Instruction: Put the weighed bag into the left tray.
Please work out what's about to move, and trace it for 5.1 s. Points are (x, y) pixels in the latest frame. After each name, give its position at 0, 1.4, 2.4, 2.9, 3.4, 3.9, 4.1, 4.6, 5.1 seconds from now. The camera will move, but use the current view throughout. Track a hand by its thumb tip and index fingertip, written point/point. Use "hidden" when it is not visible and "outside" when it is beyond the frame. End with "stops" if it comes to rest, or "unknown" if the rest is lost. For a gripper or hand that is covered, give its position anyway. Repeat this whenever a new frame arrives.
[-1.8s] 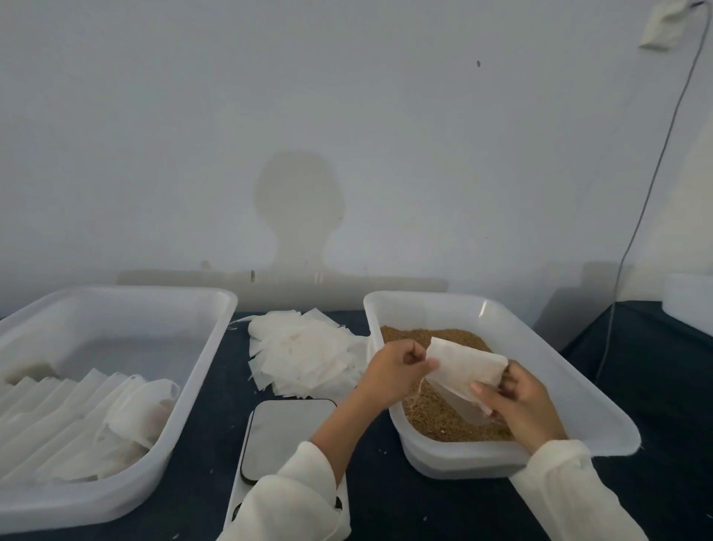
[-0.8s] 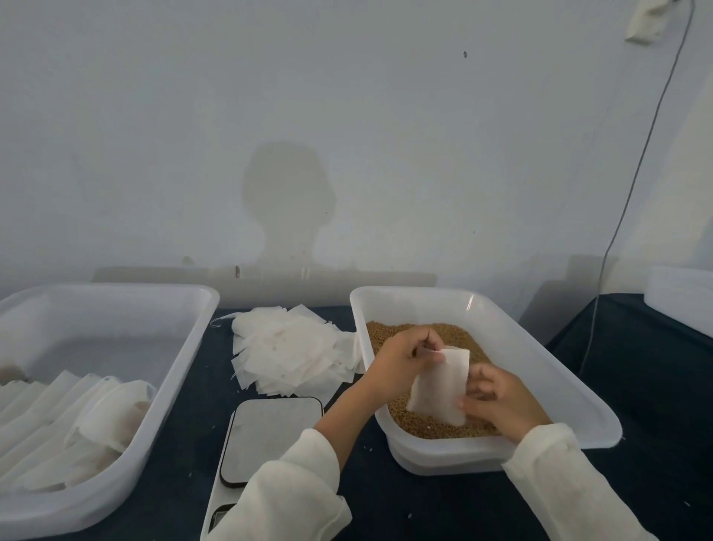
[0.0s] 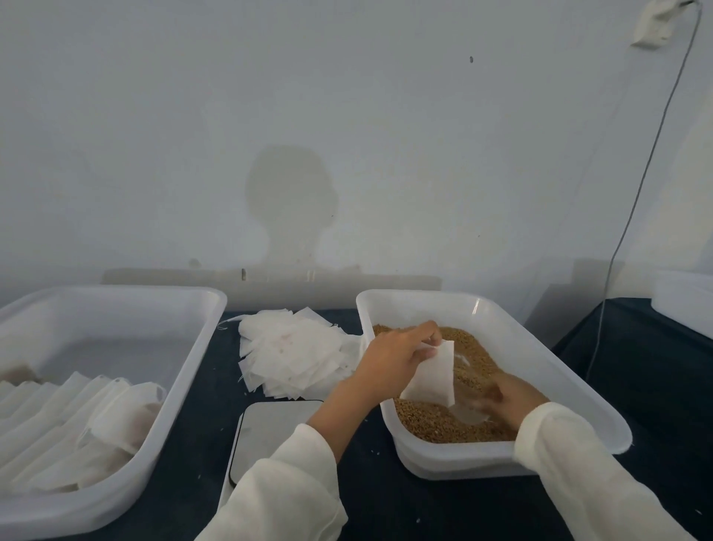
small white drawstring bag: (431, 374) (421, 382) (434, 403) (432, 370) (385, 361) (296, 401) (291, 411) stops
clear plastic scoop: (471, 399) (495, 352) (494, 349) (486, 364) (455, 397) stops
left hand: (430, 345)/(431, 343) (424, 361)/(424, 363) (437, 370)/(435, 368) (432, 344)/(432, 347) (394, 327)/(398, 329) (298, 359)/(299, 358) (292, 366)/(292, 362) (252, 357)/(255, 353) (259, 369)/(261, 364)
right hand: (465, 396)/(476, 397) (551, 359)/(534, 346) (538, 328)/(516, 321) (521, 383)/(519, 370) (435, 366)/(416, 348) (284, 396)/(294, 382) (284, 401)/(298, 388) (328, 372)/(331, 354) (334, 382)/(331, 365)

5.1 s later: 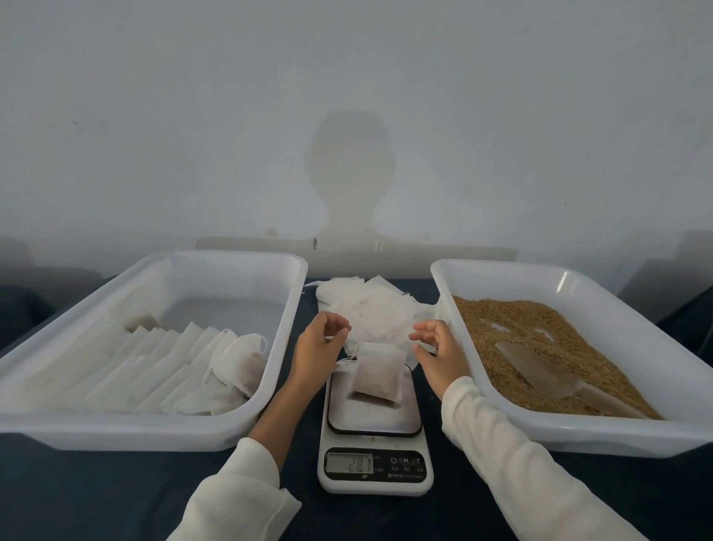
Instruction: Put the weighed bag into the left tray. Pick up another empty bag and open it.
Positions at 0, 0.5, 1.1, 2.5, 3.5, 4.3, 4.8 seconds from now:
small white drawstring bag: (378, 373) (381, 373) (334, 302) hidden (153, 310) (153, 310) hidden
small white drawstring bag: hidden hidden hidden hidden (420, 269) (560, 354) (560, 372)
left hand: (345, 329)/(346, 325) (398, 364)/(371, 326) (326, 278)/(324, 280) (217, 260)/(216, 255) (358, 282)/(354, 275) (542, 329)/(534, 338) (552, 331)/(555, 339)
right hand: (416, 346)/(414, 330) (392, 355)/(400, 340) (355, 283)/(350, 270) (307, 308)/(291, 305) (435, 251)/(437, 258) (577, 331)/(580, 330) (545, 325)/(551, 339)

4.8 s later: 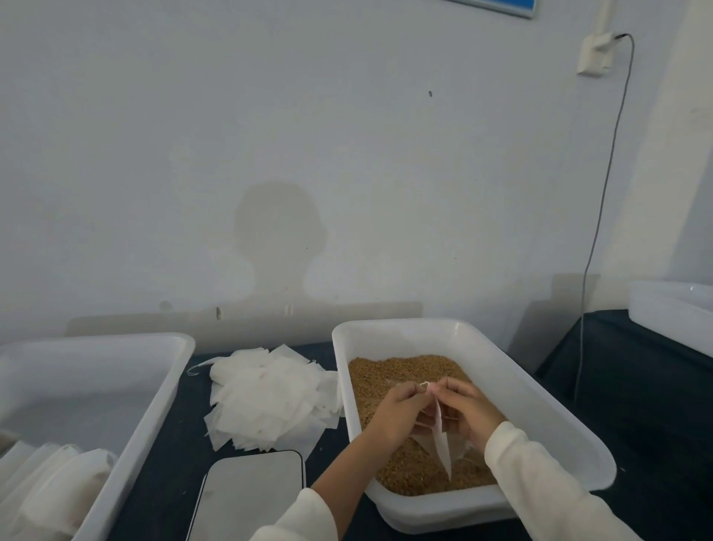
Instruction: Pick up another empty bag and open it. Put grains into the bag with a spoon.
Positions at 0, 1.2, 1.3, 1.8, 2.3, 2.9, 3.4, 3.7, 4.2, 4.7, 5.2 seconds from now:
small white drawstring bag: (442, 437) (450, 443) (445, 446) (443, 421) (440, 408) (396, 396) (392, 409) (406, 409) (400, 428) stops
clear plastic scoop: (462, 451) (462, 451) (462, 451) (468, 432) (485, 430) (467, 439) (476, 405) (468, 393) (467, 388) (472, 392) (468, 381)
left hand: (431, 394)/(435, 402) (447, 419)/(428, 423) (439, 423)/(425, 421) (430, 401)/(423, 405) (428, 400)/(417, 402) (382, 380)/(388, 368) (391, 396)/(389, 406) (411, 410)/(401, 405) (414, 413)/(413, 402) (424, 411)/(428, 398) (424, 393)/(422, 373)
right hand: (427, 387)/(431, 402) (460, 403)/(457, 394) (472, 422)/(468, 403) (472, 441)/(476, 431) (527, 418)/(513, 406) (489, 444)/(482, 433) (519, 420)/(517, 404) (512, 407)/(508, 391) (510, 392)/(505, 376) (513, 383)/(504, 365) (503, 370)/(502, 358)

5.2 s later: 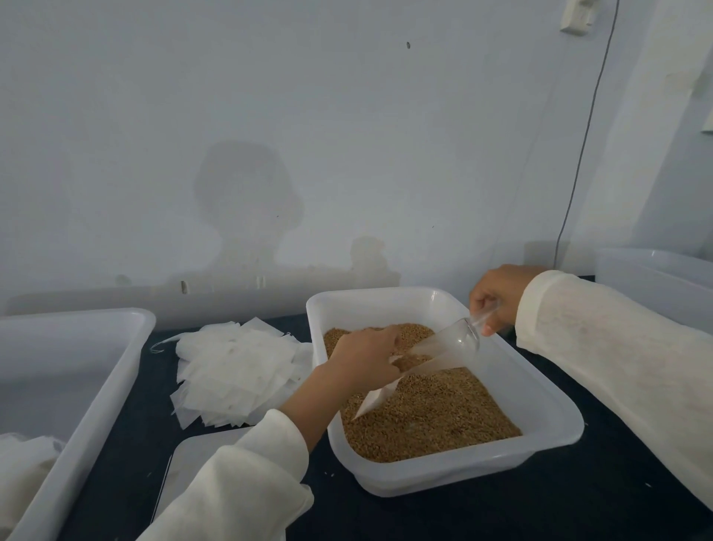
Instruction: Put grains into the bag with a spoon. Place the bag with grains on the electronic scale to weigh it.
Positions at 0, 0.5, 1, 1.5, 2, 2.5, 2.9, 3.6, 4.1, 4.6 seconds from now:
small white drawstring bag: (378, 396) (379, 396) (372, 392) (383, 372) (389, 380) (376, 345) (249, 397) (236, 441) stops
clear plastic scoop: (444, 348) (442, 346) (451, 359) (426, 390) (422, 385) stops
left hand: (400, 362)/(398, 342) (374, 363)/(376, 364) (366, 356)/(367, 359) (368, 330)/(373, 342) (385, 325)/(385, 345) (360, 333)/(358, 352) (232, 383)/(215, 412) (209, 431)/(200, 408) (182, 431)/(174, 410) (202, 427)/(193, 412)
right hand: (480, 336)/(478, 324) (476, 334)/(472, 319) (480, 365)/(483, 357) (427, 378)/(431, 358) (394, 360)/(402, 360) (394, 329)/(401, 337) (273, 371)/(280, 372) (268, 419)/(268, 393) (289, 429)/(288, 401) (279, 425)/(275, 403)

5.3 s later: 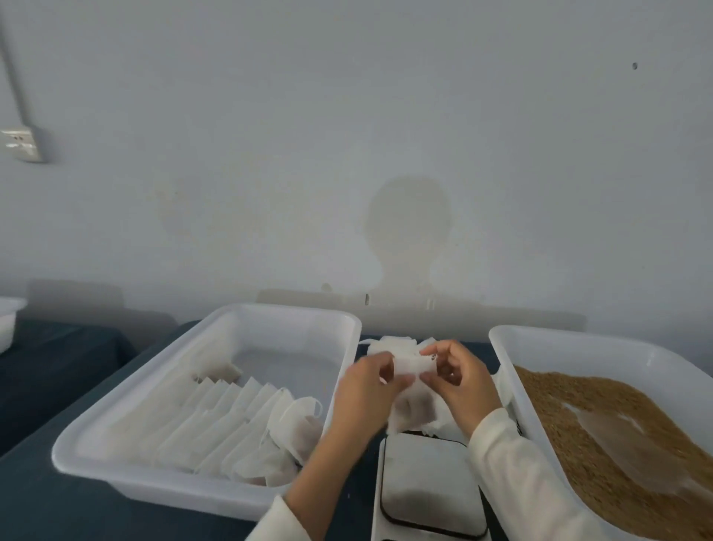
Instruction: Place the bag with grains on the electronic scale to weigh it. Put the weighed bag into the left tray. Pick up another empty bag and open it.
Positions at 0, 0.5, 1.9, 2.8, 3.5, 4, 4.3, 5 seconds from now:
small white drawstring bag: (413, 390) (264, 341) (226, 362) stops
small white drawstring bag: hidden hidden hidden (631, 439) (632, 470) (631, 469) (634, 470) (631, 457)
left hand: (410, 370)/(395, 380) (251, 329)/(243, 332) (329, 341)/(326, 339) (613, 414)/(620, 419) (635, 426)/(641, 458) (622, 427)/(627, 452) (653, 449)/(633, 452) (633, 434)/(632, 443)
right hand: (419, 374)/(421, 357) (325, 375)/(321, 357) (452, 384)/(446, 378) (653, 425)/(652, 427) (627, 434)/(615, 442) (625, 425)/(612, 447) (623, 424)/(606, 443) (640, 445)/(618, 443)

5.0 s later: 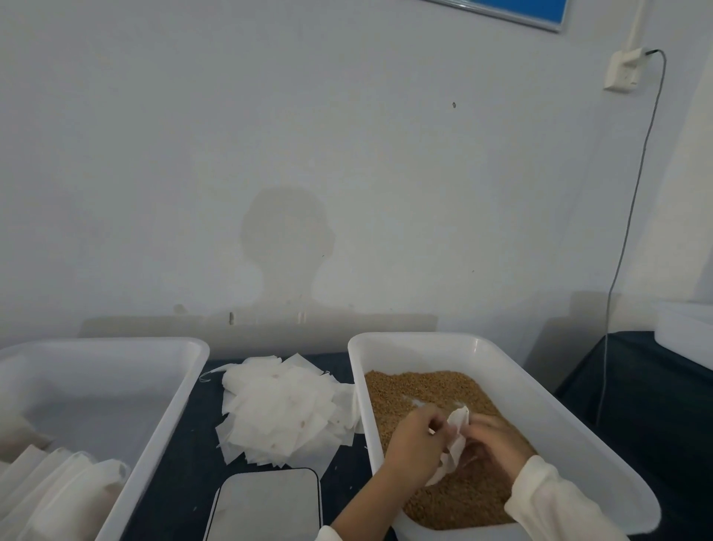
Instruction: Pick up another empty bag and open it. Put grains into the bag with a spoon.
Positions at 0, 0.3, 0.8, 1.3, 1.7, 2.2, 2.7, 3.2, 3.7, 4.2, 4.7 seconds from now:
small white drawstring bag: (451, 445) (462, 439) (452, 450) (443, 444) (409, 397) (413, 417) (438, 433) (438, 451) (434, 452) (430, 419) (409, 397)
clear plastic scoop: (471, 445) (471, 445) (471, 445) (474, 439) (470, 469) (484, 446) (502, 415) (499, 407) (496, 406) (485, 423) (461, 447)
left hand: (451, 424)/(449, 433) (444, 423)/(452, 419) (451, 421)/(450, 425) (435, 403)/(437, 411) (402, 397)/(410, 387) (414, 408)/(417, 406) (445, 431)/(438, 421) (457, 438)/(447, 428) (450, 430)/(439, 425) (423, 392)/(423, 400) (399, 361)/(399, 368)
right hand: (459, 431)/(443, 433) (466, 435)/(457, 447) (483, 405)/(486, 432) (495, 448)/(501, 444) (497, 450)/(485, 442) (535, 450)/(526, 441) (559, 413)/(552, 403) (549, 389)/(536, 375) (548, 391)/(537, 380) (526, 434)/(523, 412) (454, 421)/(445, 407)

